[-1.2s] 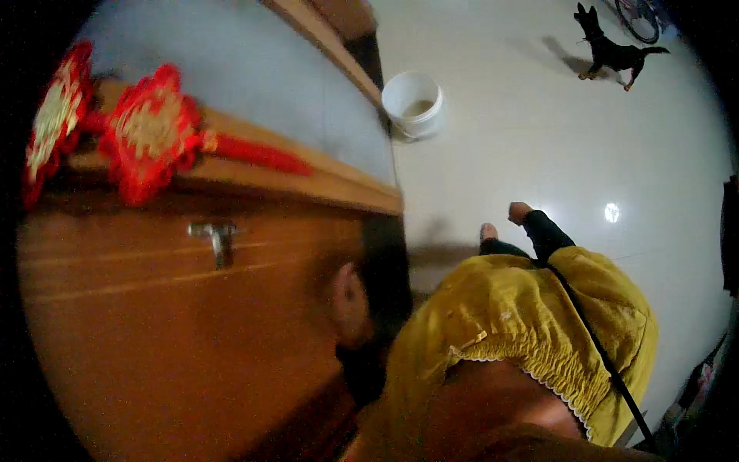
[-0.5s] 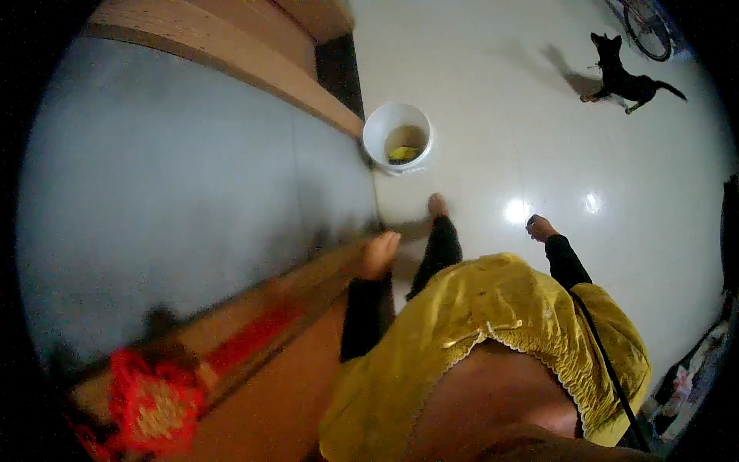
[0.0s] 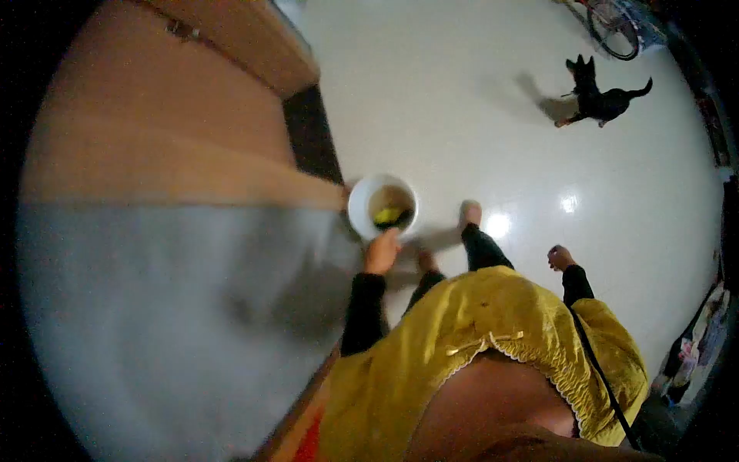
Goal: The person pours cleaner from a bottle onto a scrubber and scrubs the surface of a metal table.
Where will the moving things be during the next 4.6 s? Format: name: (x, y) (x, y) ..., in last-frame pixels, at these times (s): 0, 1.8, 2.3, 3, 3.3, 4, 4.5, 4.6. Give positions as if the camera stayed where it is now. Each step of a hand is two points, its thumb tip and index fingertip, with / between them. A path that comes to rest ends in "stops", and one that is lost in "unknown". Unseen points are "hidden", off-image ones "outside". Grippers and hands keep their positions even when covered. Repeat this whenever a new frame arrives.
left hand: (393, 236)/(396, 230) (245, 203)/(244, 203) (270, 120)/(266, 122) (321, 31)/(319, 37) (323, 28)/(321, 34) (310, 5)/(309, 11) (258, 19)/(259, 24) (246, 3)/(247, 7)
right hand: (546, 253)/(548, 255) (403, 36)/(412, 40) (429, 20)/(436, 15) outside outside outside outside outside

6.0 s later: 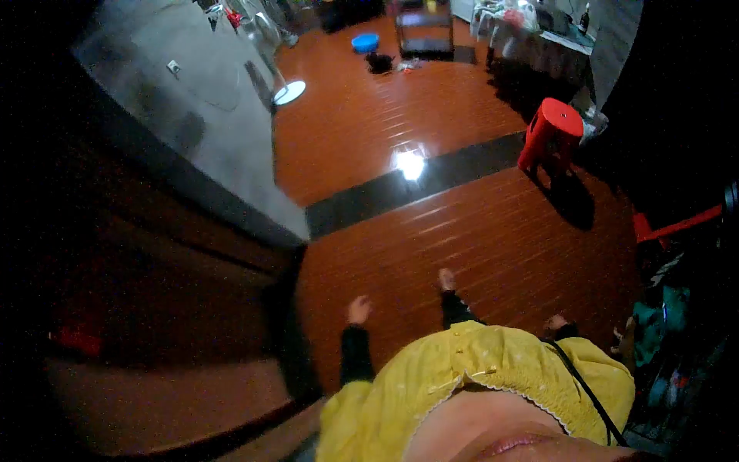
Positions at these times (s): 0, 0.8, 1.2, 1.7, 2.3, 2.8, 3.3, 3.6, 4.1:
left hand: (367, 303)/(366, 300) (438, 229)/(436, 233) (442, 96)/(438, 99) (459, 87)/(462, 89) (428, 43)/(427, 45) (434, 32)/(435, 33) (431, 10)/(431, 12) (441, 12)/(441, 14) (438, 4)/(438, 5)
right hand: (537, 324)/(544, 322) (512, 126)/(516, 128) (554, 133)/(558, 136) (497, 56)/(498, 57) (512, 58)/(516, 60) (478, 22)/(481, 23) (483, 23)/(486, 24) (501, 29)/(503, 31) outside

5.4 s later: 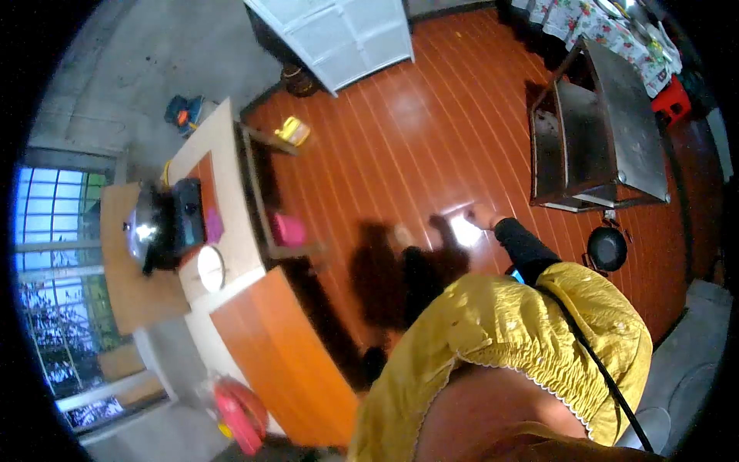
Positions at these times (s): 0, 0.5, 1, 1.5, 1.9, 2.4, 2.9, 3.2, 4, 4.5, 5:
yellow cleaner pump bottle: (293, 132) (293, 132) (293, 132) (293, 132) (335, 55) (367, 54) (493, 2) outside outside (609, 31) (624, 71)
gray steel wool scrubber: (596, 176) (596, 176) (596, 176) (596, 176) (596, 176) (596, 176) (596, 176) (596, 176) (596, 176) (596, 176) (603, 148)
left hand: (375, 307)/(376, 307) (346, 177)/(347, 179) (375, 96)/(374, 100) (358, 69)/(357, 72) (339, 55)/(337, 57) (365, 56)/(363, 57) (486, 3)/(489, 3) outside outside/(590, 3) (608, 29)/(608, 32) (623, 64)/(621, 64)
right hand: (469, 218)/(472, 216) (509, 178)/(514, 183) (466, 52)/(469, 56) (431, 55)/(434, 58) (428, 59)/(429, 62) (436, 36)/(438, 41) (487, 2)/(492, 3) outside outside (613, 38)/(614, 43) (622, 125)/(628, 133)

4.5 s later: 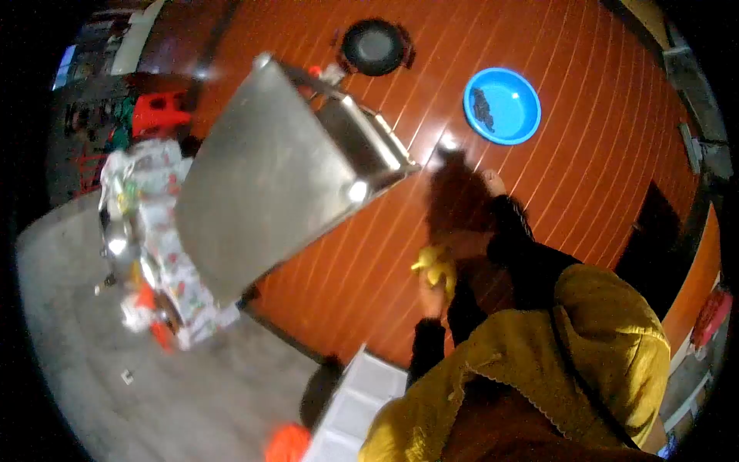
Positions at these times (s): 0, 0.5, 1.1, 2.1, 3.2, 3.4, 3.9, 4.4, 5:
yellow cleaner pump bottle: (435, 266) (438, 183) (401, 194) (398, 206) (343, 211) (334, 215) (320, 211) (308, 207) (303, 206)
gray steel wool scrubber: (482, 109) (459, 96) (431, 120) (443, 129) (414, 105) (374, 148) (314, 175) (300, 176) (291, 173)
left hand: (438, 272)/(431, 264) (443, 196)/(435, 196) (405, 209)/(396, 205) (397, 219)/(388, 210) (322, 220)/(319, 222) (307, 217)/(306, 222) (316, 197)/(309, 189) (299, 202)/(289, 190) (291, 196)/(283, 193)
right hand: (447, 251)/(442, 241) (467, 119)/(466, 104) (435, 136)/(441, 123) (444, 149)/(451, 132) (418, 105)/(422, 97) (389, 157)/(391, 139) (327, 198)/(329, 191) (322, 199)/(319, 197) (314, 193)/(312, 192)

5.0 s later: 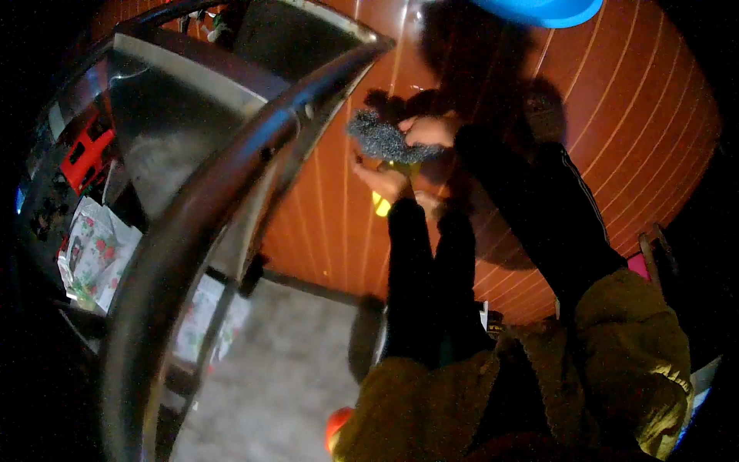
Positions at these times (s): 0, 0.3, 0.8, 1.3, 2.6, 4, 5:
yellow cleaner pump bottle: (396, 170) (396, 153) stops
gray steel wool scrubber: (386, 139) (415, 132) (482, 125) hidden (81, 353) (98, 331) (79, 298)
left hand: (370, 157)/(349, 152) (372, 180)/(355, 175) (375, 211)/(363, 204) (374, 221)/(369, 218) (179, 352)/(187, 347) (177, 343)/(185, 337) (161, 334)/(173, 329)
right hand: (409, 142)/(399, 135) (445, 155)/(434, 153) (494, 142)/(491, 116) unknown

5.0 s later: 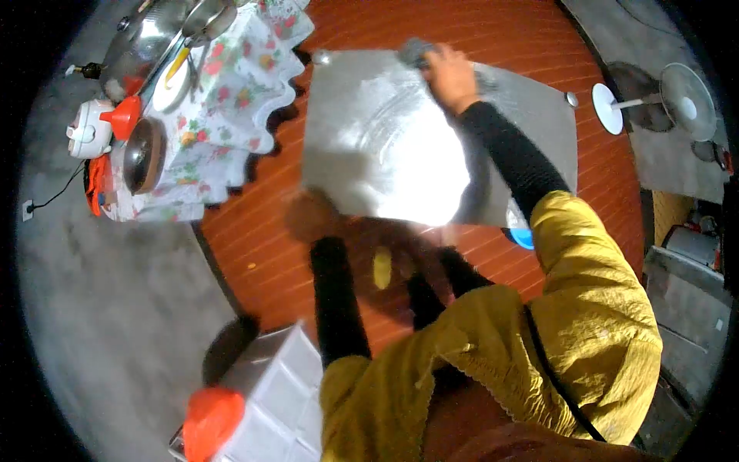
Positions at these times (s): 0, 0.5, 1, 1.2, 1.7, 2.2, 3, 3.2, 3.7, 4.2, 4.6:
gray steel wool scrubber: (439, 64) (339, 59) (300, 92) (332, 34) (337, 70) (292, 71) (322, 49) (280, 118) (267, 125) (261, 115) (245, 96)
left hand: (302, 187)/(302, 203) (279, 163)/(282, 167) (271, 152)/(260, 150) (272, 152)/(260, 149) (275, 151)/(263, 146) (268, 139)/(259, 139) (267, 132)/(261, 130) (248, 135)/(268, 130) (270, 151)/(268, 145) (285, 144)/(274, 130) (278, 127)/(264, 118)
right hand: (424, 80)/(421, 70) (318, 79)/(315, 69) (298, 101)/(290, 94) (325, 44)/(320, 35) (330, 78)/(324, 67) (284, 78)/(275, 68) (304, 58)/(296, 52) (286, 119)/(276, 108) (263, 132)/(255, 122) (257, 121)/(249, 113) (235, 105)/(236, 93)

